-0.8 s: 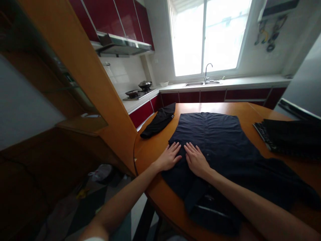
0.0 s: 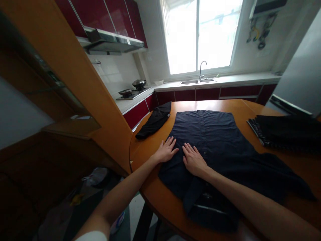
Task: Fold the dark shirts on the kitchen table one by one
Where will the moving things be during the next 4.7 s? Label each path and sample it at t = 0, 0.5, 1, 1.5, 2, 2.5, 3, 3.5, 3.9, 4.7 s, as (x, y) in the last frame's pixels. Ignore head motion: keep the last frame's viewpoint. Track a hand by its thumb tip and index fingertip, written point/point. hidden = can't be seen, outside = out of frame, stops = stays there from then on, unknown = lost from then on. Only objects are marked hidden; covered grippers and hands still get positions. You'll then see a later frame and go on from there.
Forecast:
navy button-up shirt: (208, 150) (204, 148) (204, 147) (203, 146) (202, 146) (203, 145) (202, 145) (204, 148) stops
left hand: (178, 148)/(176, 139) (185, 135)/(186, 130) (183, 135)/(185, 131) (183, 137)/(184, 133) (183, 137)/(184, 132) (184, 137)/(184, 132) (179, 132)/(179, 128) (169, 125)/(170, 124) (177, 133)/(179, 130) (183, 138)/(184, 133)
right hand: (183, 156)/(182, 146) (183, 155)/(182, 143) (182, 154)/(183, 143) (182, 154)/(183, 143) (182, 154)/(183, 143) (182, 154)/(183, 143) (182, 154)/(183, 143) (182, 155)/(182, 143) (173, 182)/(164, 170) (172, 171)/(167, 167)

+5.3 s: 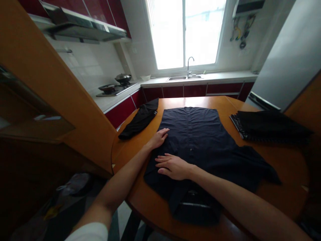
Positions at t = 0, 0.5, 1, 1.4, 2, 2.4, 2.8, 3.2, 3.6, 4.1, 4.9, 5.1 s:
navy button-up shirt: (192, 145) (192, 144) (190, 144) (192, 143) (193, 144) (193, 143) (194, 139) (191, 143) (191, 146) (190, 141) (191, 138) (191, 137)
left hand: (168, 134)/(171, 129) (171, 137)/(173, 132) (171, 137)/(173, 131) (173, 134)/(174, 130) (178, 136)/(180, 133) (177, 136)/(179, 133) (195, 153)/(201, 150) (241, 180)/(244, 180) (245, 185)/(243, 185) (214, 149)/(212, 143) (208, 147)/(214, 152) (208, 150)/(212, 152)
right hand: (158, 172)/(154, 168) (159, 167)/(154, 166) (238, 139)/(234, 137) (276, 170)/(272, 169) (275, 156)/(276, 157) (239, 132)/(234, 130) (233, 137)/(231, 139) (235, 142)/(234, 143) (234, 142)/(234, 144) (235, 140)/(234, 143) stops

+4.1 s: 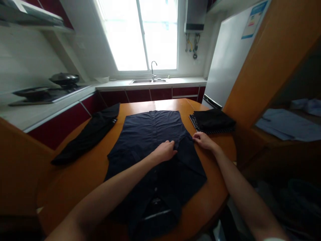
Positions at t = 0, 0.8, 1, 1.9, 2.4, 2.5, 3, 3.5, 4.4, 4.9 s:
left hand: (176, 151)/(175, 146) (170, 151)/(176, 154) (170, 154)/(174, 155) (193, 153)/(193, 142) (188, 149)/(194, 141) (190, 151)/(196, 143) (187, 144)/(191, 137) (172, 124)/(176, 115) (123, 143)/(124, 142) (126, 146)/(123, 147)
right hand: (193, 139)/(193, 141) (193, 138)/(192, 141) (193, 138)/(192, 140) (198, 136)/(191, 132) (197, 193)/(197, 168) (202, 192)/(200, 170) (197, 131)/(191, 128) (192, 129)/(187, 128) (185, 131)/(184, 131) (170, 157)/(173, 157)

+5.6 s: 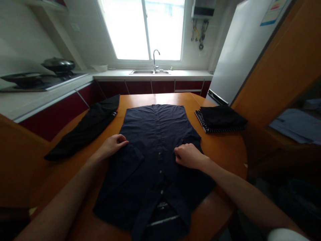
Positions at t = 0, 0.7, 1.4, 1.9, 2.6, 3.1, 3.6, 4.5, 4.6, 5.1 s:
left hand: (130, 142)/(126, 143) (130, 141)/(126, 142) (131, 141)/(126, 142) (130, 141)/(126, 142) (128, 140)/(126, 141) (129, 140)/(128, 140) (144, 146)/(140, 136) unknown
right hand: (178, 156)/(179, 157) (197, 129)/(196, 127) (199, 138)/(199, 139) (200, 143)/(199, 139) (189, 128)/(192, 120) (179, 138)/(181, 129) (179, 139)/(182, 130) (176, 144)/(177, 135) stops

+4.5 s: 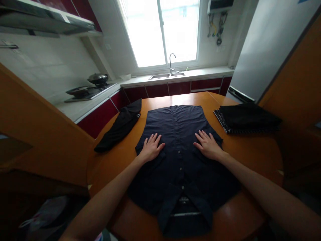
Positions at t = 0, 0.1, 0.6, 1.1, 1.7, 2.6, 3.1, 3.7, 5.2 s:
right hand: (194, 143)/(196, 134) (194, 143)/(196, 134) (194, 143)/(194, 135) (194, 144)/(193, 135) (199, 138)/(201, 129) (195, 150)/(197, 137) (193, 153)/(194, 140) (203, 141)/(206, 132) (209, 227)/(193, 206)

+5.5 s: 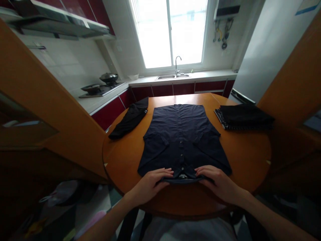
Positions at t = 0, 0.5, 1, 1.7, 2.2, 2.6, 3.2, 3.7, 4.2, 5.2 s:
left hand: (169, 183)/(176, 177) (169, 162)/(171, 158) (172, 166)/(176, 156) (180, 181)/(185, 164) (180, 182)/(187, 166) (182, 187)/(187, 168) (183, 187)/(185, 165) (167, 182)/(170, 163) (175, 175)/(178, 157) (168, 171)/(182, 162)
right hand: (200, 180)/(195, 179) (198, 162)/(195, 158) (199, 161)/(195, 156) (190, 183)/(184, 165) (190, 180)/(186, 162) (190, 181)/(186, 162) (190, 187)/(185, 165) (200, 184)/(202, 162) (193, 178)/(194, 157) (201, 169)/(187, 161)

